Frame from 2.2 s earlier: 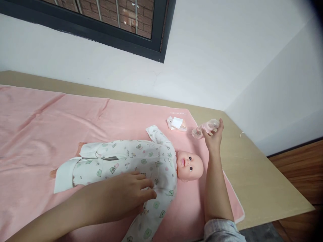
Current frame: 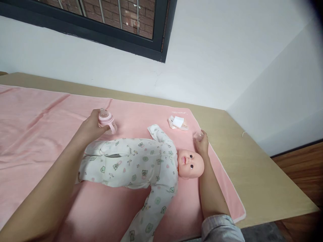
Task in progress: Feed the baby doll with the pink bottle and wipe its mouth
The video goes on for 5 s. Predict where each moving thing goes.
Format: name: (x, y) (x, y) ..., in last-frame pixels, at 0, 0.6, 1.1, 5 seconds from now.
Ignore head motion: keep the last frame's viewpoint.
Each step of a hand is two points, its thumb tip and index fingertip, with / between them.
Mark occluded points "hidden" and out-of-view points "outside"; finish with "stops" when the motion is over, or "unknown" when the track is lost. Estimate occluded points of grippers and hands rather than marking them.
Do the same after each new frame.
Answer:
left hand: (110, 122)/(104, 113) (110, 125)/(103, 120) unknown
right hand: (196, 138)/(201, 130) (195, 139)/(202, 131) (197, 136)/(202, 132) (157, 146)/(164, 145)

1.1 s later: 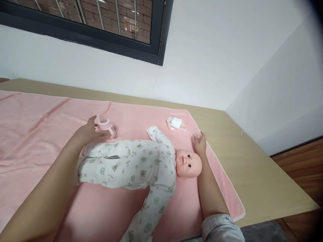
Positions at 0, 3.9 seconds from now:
right hand: (195, 137)/(201, 132) (156, 147)/(163, 146)

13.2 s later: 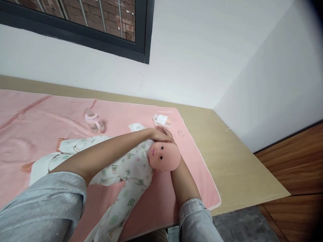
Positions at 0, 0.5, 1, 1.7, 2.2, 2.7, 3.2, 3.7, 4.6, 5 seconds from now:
white wipe: (162, 120) (162, 120) (162, 120) (162, 137) (151, 134) (147, 139) (147, 141) (153, 158) (154, 157) (155, 152)
right hand: (157, 139)/(161, 145) (170, 125)/(166, 126) (169, 125)/(164, 124) (163, 133)/(164, 131) (156, 130)/(153, 126) (154, 132)/(148, 125) (157, 129)/(162, 109) (167, 130)/(168, 126) (167, 131)/(167, 129) (168, 131)/(167, 129)

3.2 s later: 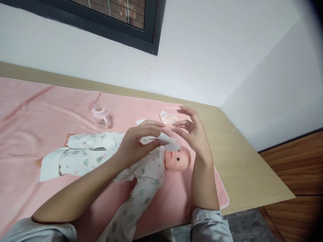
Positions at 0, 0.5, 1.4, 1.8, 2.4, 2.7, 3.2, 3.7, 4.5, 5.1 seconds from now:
white wipe: (166, 141) (166, 158) (166, 156) (166, 151) (168, 145) (169, 146) (169, 151) (168, 151) (168, 154) (166, 146)
left hand: (167, 140)/(166, 142) (166, 154)/(166, 157) (163, 151)/(165, 155) (161, 148)/(167, 150) (162, 145)/(170, 148) (161, 146)/(171, 149) (162, 148)/(172, 151) (161, 148)/(171, 151) (163, 154)/(168, 159) (160, 147)/(168, 149)
right hand: (174, 129)/(180, 107) (176, 128)/(177, 123) (176, 129)/(175, 127) stops

